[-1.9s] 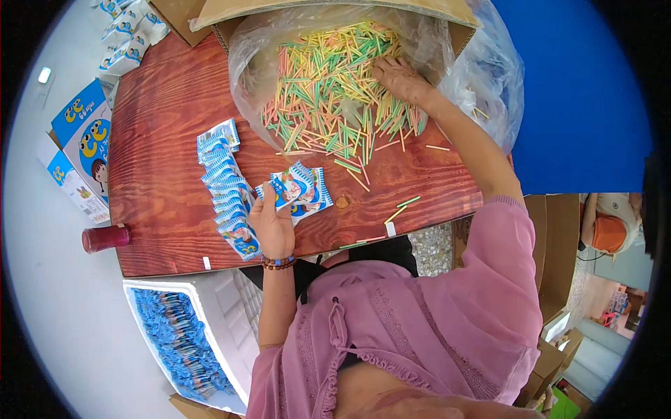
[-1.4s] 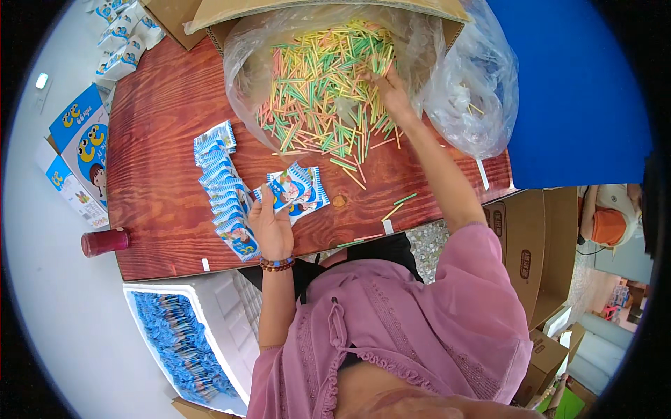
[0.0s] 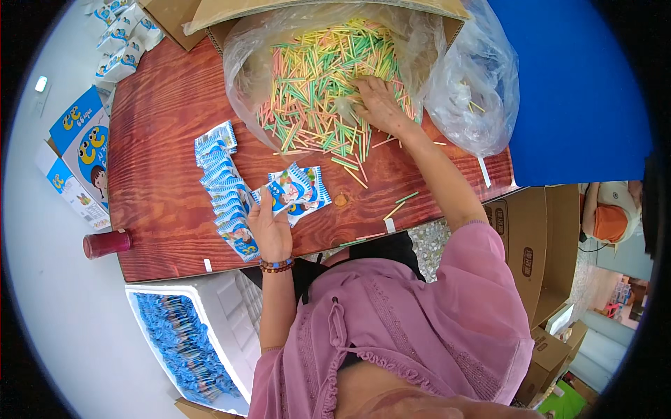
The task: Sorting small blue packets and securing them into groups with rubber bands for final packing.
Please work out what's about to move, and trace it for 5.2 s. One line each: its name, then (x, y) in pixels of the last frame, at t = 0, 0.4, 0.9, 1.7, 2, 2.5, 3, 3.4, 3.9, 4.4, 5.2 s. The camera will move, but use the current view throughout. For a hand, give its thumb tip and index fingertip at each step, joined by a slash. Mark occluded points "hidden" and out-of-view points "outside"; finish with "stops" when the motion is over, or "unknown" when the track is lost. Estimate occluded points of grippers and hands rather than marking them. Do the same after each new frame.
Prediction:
blue candy packet: (281, 192) (281, 192) (280, 193) (281, 192) (282, 191) (280, 194) (290, 174) (290, 171) (289, 166) (270, 165) (242, 196)
bunch of colorful candy sticks: hidden hidden (371, 80) (353, 74) (371, 74) (362, 84) (370, 91) (325, 131) (305, 145) hidden hidden
left hand: (263, 192)/(270, 187) (263, 193)/(268, 189) (264, 195)/(268, 190) (265, 193)/(270, 188) (267, 194)/(272, 188) (264, 195)/(269, 191) (271, 175)/(283, 167) (269, 174)/(287, 167) (267, 170)/(283, 158) (251, 177)/(266, 157) (230, 218)/(232, 211)
right hand: (358, 105)/(355, 80) (359, 103)/(361, 90) (368, 88)/(372, 81) (350, 87)/(350, 79) (369, 80)/(381, 66) (356, 88)/(354, 83) (373, 79)/(360, 72) (333, 124)/(324, 112) (307, 145)/(289, 129) (278, 166)/(267, 124) (263, 190)/(259, 191)

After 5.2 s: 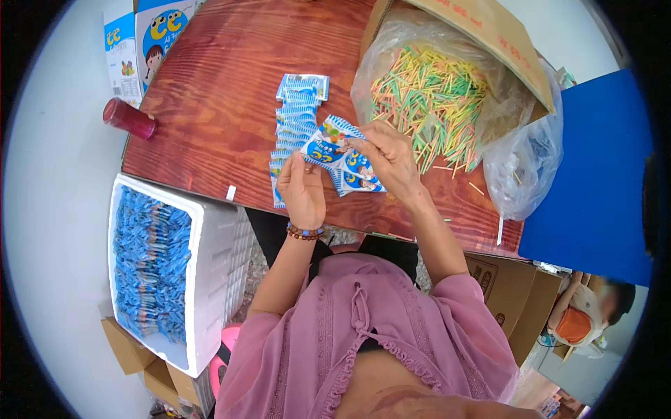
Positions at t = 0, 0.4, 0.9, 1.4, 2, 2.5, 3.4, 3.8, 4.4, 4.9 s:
blue candy packet: (329, 144) (289, 191) stops
blue candy packet: (362, 171) (362, 171) (363, 168) (364, 166) (364, 155) (368, 157) (357, 160) stops
left hand: (297, 158)/(304, 153) (274, 211)/(260, 202) (297, 210)/(277, 197) (354, 158)/(343, 139) (359, 148)/(356, 141) (356, 146)/(359, 145) (341, 146)/(353, 151) (337, 148)/(349, 152) (334, 149)/(344, 153) (341, 150)/(349, 155)
right hand: (358, 148)/(351, 147) (298, 181)/(300, 184) (377, 164)/(388, 156) (385, 156)/(386, 154) (389, 145)/(388, 147) (390, 154)/(386, 154) (463, 117)/(459, 110) (458, 118)/(451, 109) (457, 115)/(456, 107) (450, 124)/(446, 119)

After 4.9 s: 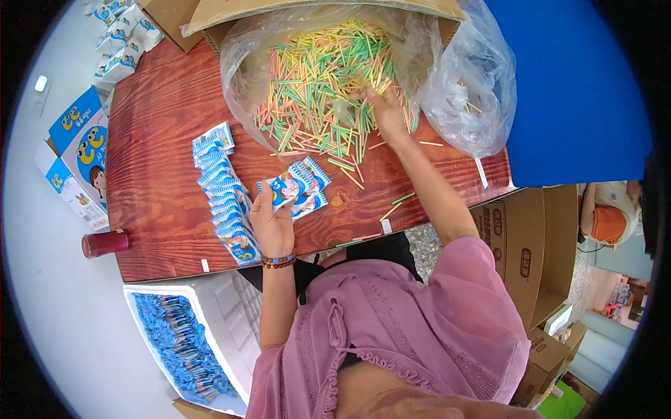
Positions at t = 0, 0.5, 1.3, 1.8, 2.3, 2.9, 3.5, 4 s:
blue candy packet: (285, 188) (285, 186) (295, 175) (293, 175) (288, 169) (274, 180) (258, 195) (322, 180)
bunch of colorful candy sticks: (375, 89) (365, 102) (328, 145) (322, 154) (292, 152) hidden hidden hidden
left hand: (262, 187)/(273, 187) (265, 184)/(276, 183) (270, 177)/(285, 172) (267, 177)/(285, 169) (266, 174)/(278, 161) (252, 189)/(263, 180) (245, 198)/(251, 183) (265, 198)/(274, 185)
right hand: (367, 91)/(361, 88) (359, 108)/(359, 98) (323, 142)/(312, 138) (306, 157)/(302, 147) (294, 171)/(286, 140) (360, 148)/(353, 140) (268, 189)/(259, 179) (341, 180)/(340, 175)

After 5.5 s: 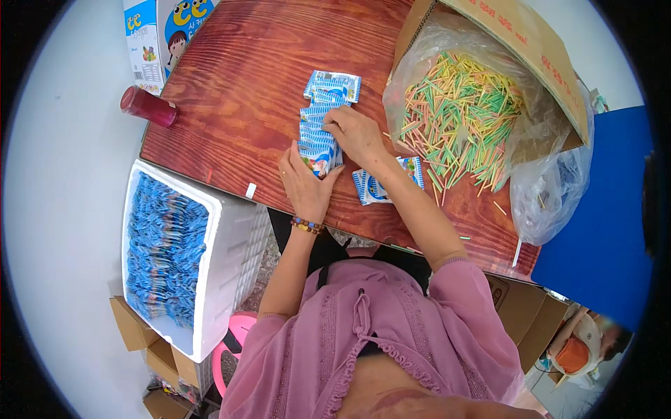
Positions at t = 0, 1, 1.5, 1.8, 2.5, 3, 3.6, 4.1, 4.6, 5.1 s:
blue candy packet: (318, 160) (317, 177) hidden hidden hidden hidden hidden hidden hidden hidden
stack of blue candy packets: (320, 138) (317, 157) (308, 180) (303, 177) (169, 254) (166, 254) (164, 259) (170, 257) (168, 266) (170, 261)
left hand: (338, 168)/(295, 143) (336, 181)/(280, 157) (326, 191)/(280, 171) (320, 193)/(284, 172) (183, 264)/(165, 259) (181, 255)/(159, 255) (182, 268)/(154, 268) (181, 268)/(170, 270) (178, 275)/(167, 274) (183, 268)/(173, 270)
right hand: (329, 125)/(334, 122) (329, 130)/(323, 131) (310, 211)/(306, 154) (302, 200)/(301, 155) (168, 266)/(169, 242) (170, 258)/(162, 244) (181, 268)/(170, 265) (185, 258)/(180, 258) (183, 271)/(170, 271) (186, 257)/(184, 258)

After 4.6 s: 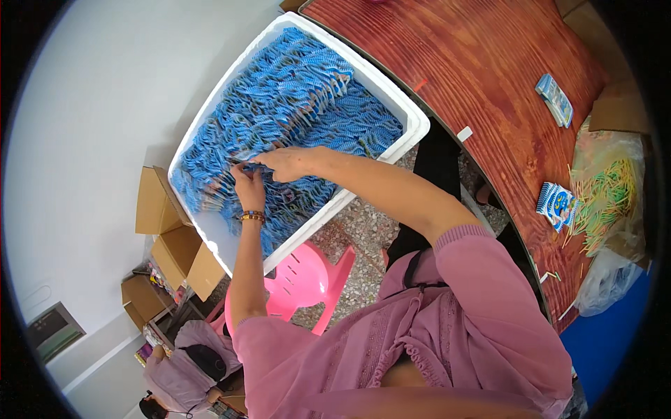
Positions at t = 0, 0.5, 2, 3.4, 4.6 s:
blue candy packet: (558, 204) (558, 204) (557, 203) (573, 202) (560, 196)
left hand: (259, 170)/(243, 164) (268, 165)/(252, 162) (528, 183)/(529, 175) (566, 188)/(567, 186) (558, 174)/(559, 181)
right hand: (278, 170)/(256, 163) (291, 155)/(284, 155) (562, 205)/(565, 204) (579, 207)/(576, 202) (593, 222)/(593, 216)

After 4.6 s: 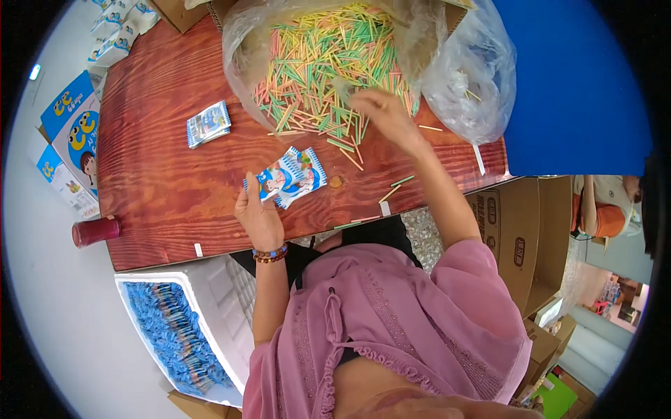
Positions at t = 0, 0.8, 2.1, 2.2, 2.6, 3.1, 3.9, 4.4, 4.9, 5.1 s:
blue candy packet: (274, 180) (274, 183) (273, 183) (274, 183) (274, 183) (281, 171) (287, 154) (279, 145) (250, 143) (242, 158)
bunch of colorful candy sticks: hidden hidden hidden (369, 97) (363, 84) (382, 82) (326, 124) (287, 135) hidden hidden
left hand: (250, 177)/(259, 176) (253, 182)/(264, 182) (251, 184)/(258, 181) (253, 183)/(260, 180) (251, 184)/(260, 182) (259, 170)/(272, 170) (260, 157)/(277, 149) (254, 153)/(269, 139) (235, 161)/(242, 143) (246, 169)/(239, 156)
right hand: (357, 106)/(352, 102) (387, 77)/(392, 73) (360, 96)/(361, 89) (360, 99)/(361, 92) (355, 93)/(354, 82) (381, 71)/(368, 73) (316, 125)/(309, 118) (314, 105)/(283, 102) (264, 137)/(262, 133) (253, 149)/(251, 150)

